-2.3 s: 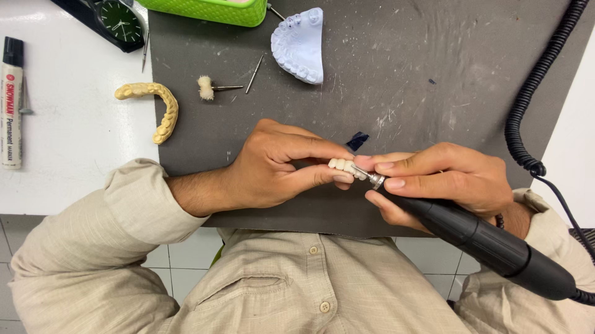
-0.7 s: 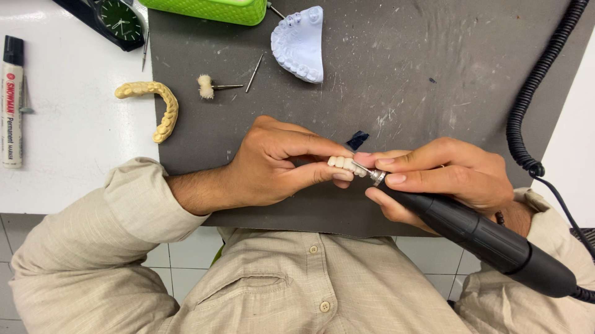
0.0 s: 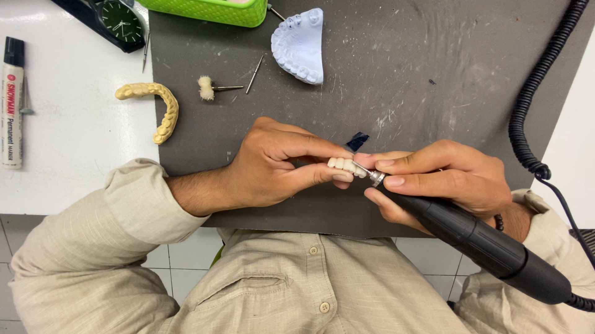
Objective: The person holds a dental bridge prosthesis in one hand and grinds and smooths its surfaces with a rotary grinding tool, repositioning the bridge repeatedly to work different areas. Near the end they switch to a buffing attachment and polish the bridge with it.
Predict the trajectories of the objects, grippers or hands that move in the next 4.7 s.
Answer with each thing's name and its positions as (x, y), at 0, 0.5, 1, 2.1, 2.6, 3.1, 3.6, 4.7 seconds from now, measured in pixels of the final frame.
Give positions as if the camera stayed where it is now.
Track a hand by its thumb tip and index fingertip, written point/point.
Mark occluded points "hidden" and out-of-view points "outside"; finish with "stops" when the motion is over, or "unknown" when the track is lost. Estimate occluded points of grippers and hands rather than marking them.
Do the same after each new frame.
black corded rotary grinding tool: (472, 238) (473, 240) (470, 239) (482, 239) (461, 213) (487, 225) (445, 199) (452, 190)
left hand: (341, 173)/(352, 158) (337, 172)/(350, 156) (338, 176)/(351, 160) (337, 181)/(346, 159) (341, 178)/(347, 163) (341, 177)/(347, 160) (343, 171)/(347, 154) (343, 171)/(365, 145)
right hand: (370, 195)/(385, 177) (371, 208)/(385, 185) (367, 202)/(383, 181) (380, 212)/(398, 186) (397, 196)/(398, 148) (435, 197)/(431, 163) (369, 165)/(412, 130) (381, 149)/(421, 118)

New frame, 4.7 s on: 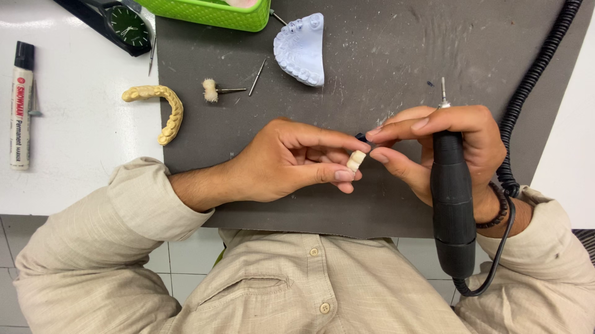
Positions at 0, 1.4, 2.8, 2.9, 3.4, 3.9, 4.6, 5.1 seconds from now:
black corded rotary grinding tool: (453, 193) (488, 214) (475, 231) (478, 233) (485, 227) (482, 230) stops
left hand: (344, 174)/(365, 149) (344, 180)/(353, 157) (345, 167)/(359, 144) (343, 168)/(357, 144) stops
right hand: (382, 153)/(422, 122) (381, 189)/(394, 169) (372, 188)/(393, 171) (376, 192)/(396, 177) (378, 181)/(404, 165) (372, 184)/(395, 168) (373, 183)/(398, 169) (373, 189)/(394, 172)

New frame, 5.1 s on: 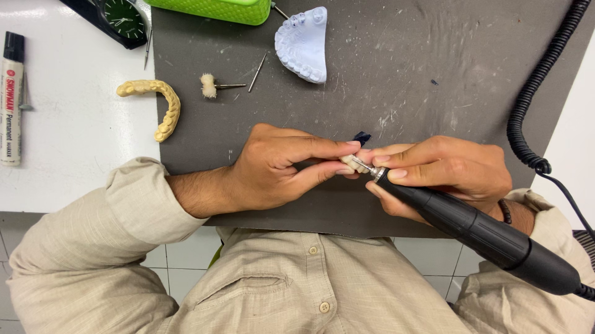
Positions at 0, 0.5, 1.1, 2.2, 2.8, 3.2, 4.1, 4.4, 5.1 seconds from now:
black corded rotary grinding tool: (477, 230) (480, 228) (483, 228) (478, 229) (481, 227) (480, 231) (468, 237) stops

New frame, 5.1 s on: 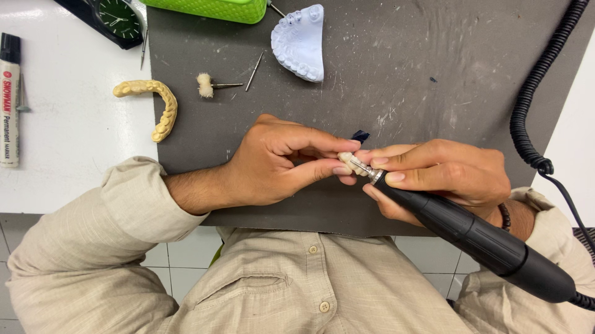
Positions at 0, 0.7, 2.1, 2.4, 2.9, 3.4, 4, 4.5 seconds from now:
white dental bridge: (353, 163) (354, 163) (353, 159) (355, 157) (359, 150) stops
black corded rotary grinding tool: (473, 236) (469, 235) (439, 209) (437, 207) (441, 211) (435, 198) stops
left hand: (339, 164)/(355, 145) (338, 164)/(355, 146) (346, 172)/(352, 151) (338, 174)/(351, 146) (343, 146)/(354, 121) (345, 165)/(366, 113) (341, 155)/(356, 111) (341, 161)/(355, 108)
right hand: (365, 188)/(387, 174) (369, 188)/(392, 171) (369, 177)/(401, 153) (374, 170)/(406, 148) (373, 183)/(407, 150) (370, 157)/(401, 132) (371, 165)/(405, 140) (371, 163)/(404, 138)

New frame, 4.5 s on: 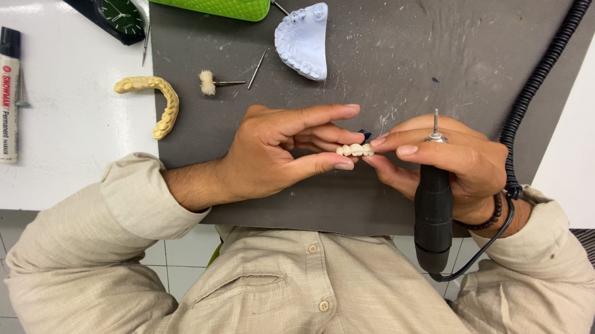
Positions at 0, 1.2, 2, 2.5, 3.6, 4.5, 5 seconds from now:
white dental bridge: (355, 150) (346, 168) (356, 164) (360, 159) (355, 167) (350, 176) (349, 174)
black corded rotary grinding tool: (433, 203) (425, 206) (435, 211) (435, 206) (500, 204) (490, 230) (486, 231)
left hand: (340, 162)/(354, 108) (345, 191)/(362, 149) (345, 176)/(377, 136) (347, 176)/(378, 137) (352, 180)/(366, 147) (350, 191)/(346, 168) (351, 187)/(345, 165)
right hand: (369, 163)/(402, 139) (361, 172)/(384, 148) (371, 178)/(400, 156) (371, 168)/(402, 146) (398, 186)/(414, 164) (375, 199)/(394, 178) (372, 198)/(391, 178)

